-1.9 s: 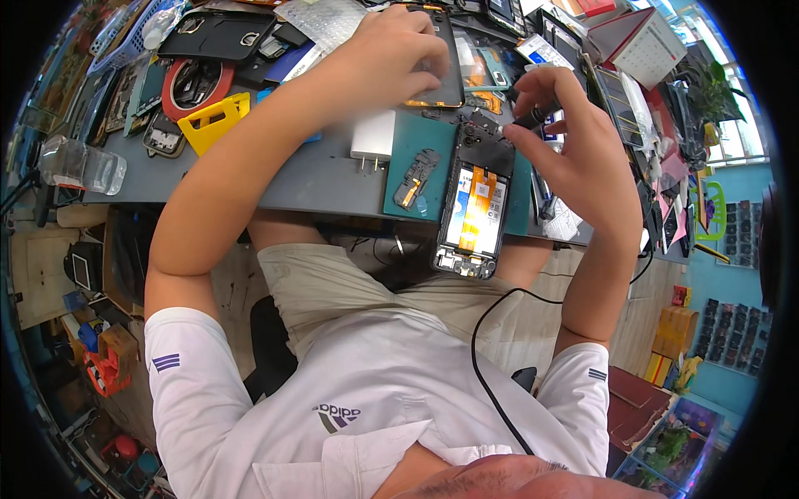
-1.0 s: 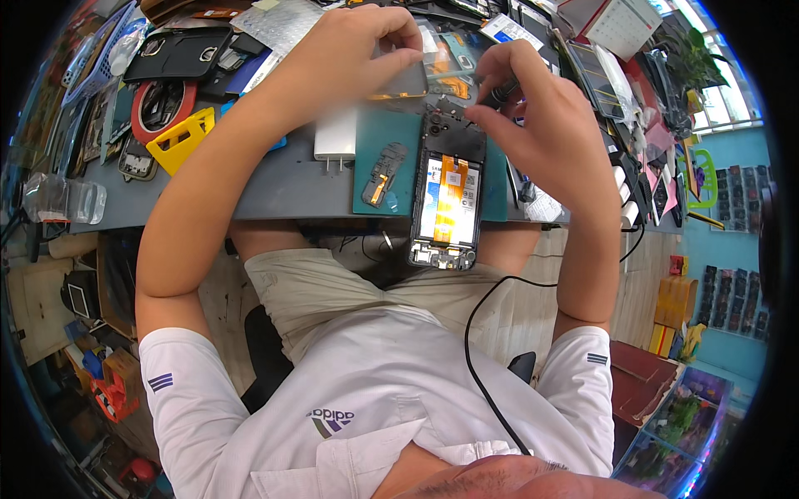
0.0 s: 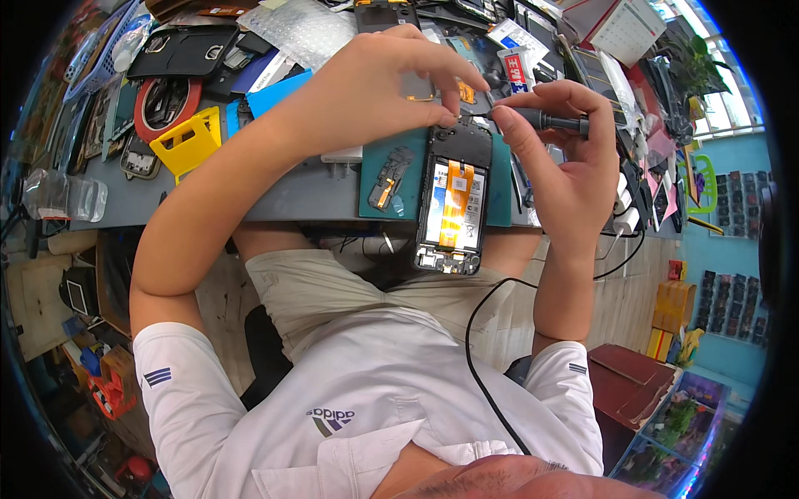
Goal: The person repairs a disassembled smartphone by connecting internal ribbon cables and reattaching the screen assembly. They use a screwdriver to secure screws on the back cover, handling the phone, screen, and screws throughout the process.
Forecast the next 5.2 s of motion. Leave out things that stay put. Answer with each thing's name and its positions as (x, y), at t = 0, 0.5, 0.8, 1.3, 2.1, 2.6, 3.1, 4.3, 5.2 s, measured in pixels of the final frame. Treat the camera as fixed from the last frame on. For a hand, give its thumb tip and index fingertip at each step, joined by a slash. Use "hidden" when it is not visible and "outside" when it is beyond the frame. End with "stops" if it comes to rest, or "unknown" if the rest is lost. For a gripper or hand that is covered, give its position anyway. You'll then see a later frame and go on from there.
black precision screwdriver: (537, 120) (541, 126) (547, 133) (545, 133) (550, 132) (525, 115) (509, 103) (492, 90) (495, 80)
left hand: (440, 115)/(483, 85) (448, 113)/(502, 66) (455, 119)/(505, 59) (456, 119)/(504, 58) (457, 121)/(504, 66) (453, 114)/(500, 66) (449, 113)/(504, 69) (379, 81)/(373, 69) (381, 86)/(370, 78)
right hand: (501, 116)/(538, 88) (506, 120)/(546, 99) (512, 126)/(554, 105) (511, 125)/(553, 104) (512, 126)/(555, 105) (496, 115)/(526, 83) (487, 110)/(503, 77) (466, 102)/(491, 70) (468, 99)/(492, 61)

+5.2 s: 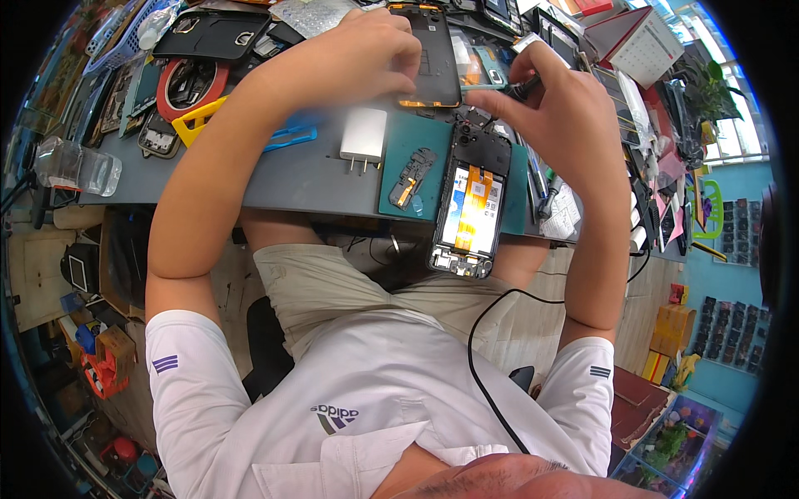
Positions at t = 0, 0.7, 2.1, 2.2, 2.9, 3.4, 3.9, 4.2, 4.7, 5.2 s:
black precision screwdriver: (518, 91) (514, 100) (542, 127) (540, 127) (541, 127) (541, 128) (541, 130) (538, 133) (531, 128) (520, 128)
left hand: (407, 88)/(397, 79) (427, 73)/(416, 64) (458, 123)/(495, 95) (460, 122)/(495, 94) (464, 121)/(507, 89) (461, 119)/(512, 89) (462, 123)/(513, 88) (462, 129)/(513, 92) (463, 127)/(513, 90) (448, 126)/(509, 101)
right hand: (491, 108)/(517, 72) (490, 111)/(515, 78) (508, 122)/(544, 99) (509, 122)/(545, 100) (510, 121)/(548, 100) (511, 122)/(547, 99) (511, 125)/(547, 99) (508, 126)/(545, 102) (507, 130)/(536, 103) (497, 133)/(522, 105)

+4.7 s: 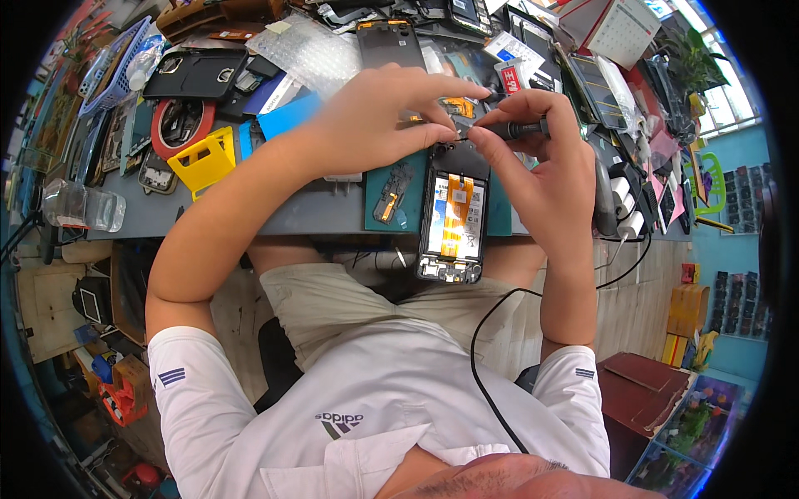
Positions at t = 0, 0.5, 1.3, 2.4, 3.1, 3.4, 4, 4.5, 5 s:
black precision screwdriver: (504, 130) (495, 131) (483, 111) (468, 118) (464, 123) (466, 122) (484, 111) (565, 164) (565, 165)
left hand: (440, 137)/(484, 94) (426, 139)/(482, 106) (381, 86)/(377, 74) (380, 91)/(374, 86) (381, 93)/(367, 85) (383, 95)/(367, 86) (380, 97)/(369, 88) (371, 97)/(369, 88) (397, 93)/(389, 90)
right hand: (481, 135)/(507, 104) (473, 139)/(494, 108) (454, 129)/(485, 96) (443, 132)/(474, 94) (447, 134)/(469, 92) (446, 130)/(477, 96) (451, 121)/(485, 96) (544, 143)/(567, 144) (545, 149)/(571, 150)

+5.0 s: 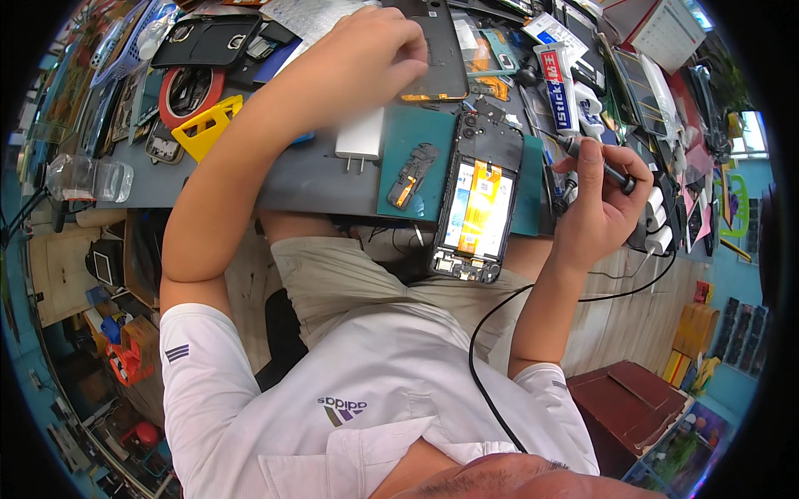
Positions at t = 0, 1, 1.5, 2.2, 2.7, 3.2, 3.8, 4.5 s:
black precision screwdriver: (602, 166) (568, 169) (562, 167) (560, 153) (579, 138) (569, 123) (567, 103) (565, 106)
left hand: (424, 65)/(415, 61) (484, 137)/(512, 109) (483, 139)/(516, 101) (491, 131)/(529, 81) (470, 161)/(560, 89) (469, 160)/(558, 93) (446, 69)/(442, 60) (440, 57)/(433, 49)
right hand: (583, 145)/(610, 149) (536, 163)/(583, 153) (529, 160)/(576, 152) (528, 148)/(569, 131) (555, 134)/(581, 121) (547, 128)/(568, 103) (538, 117)/(563, 84) (530, 118)/(559, 68)

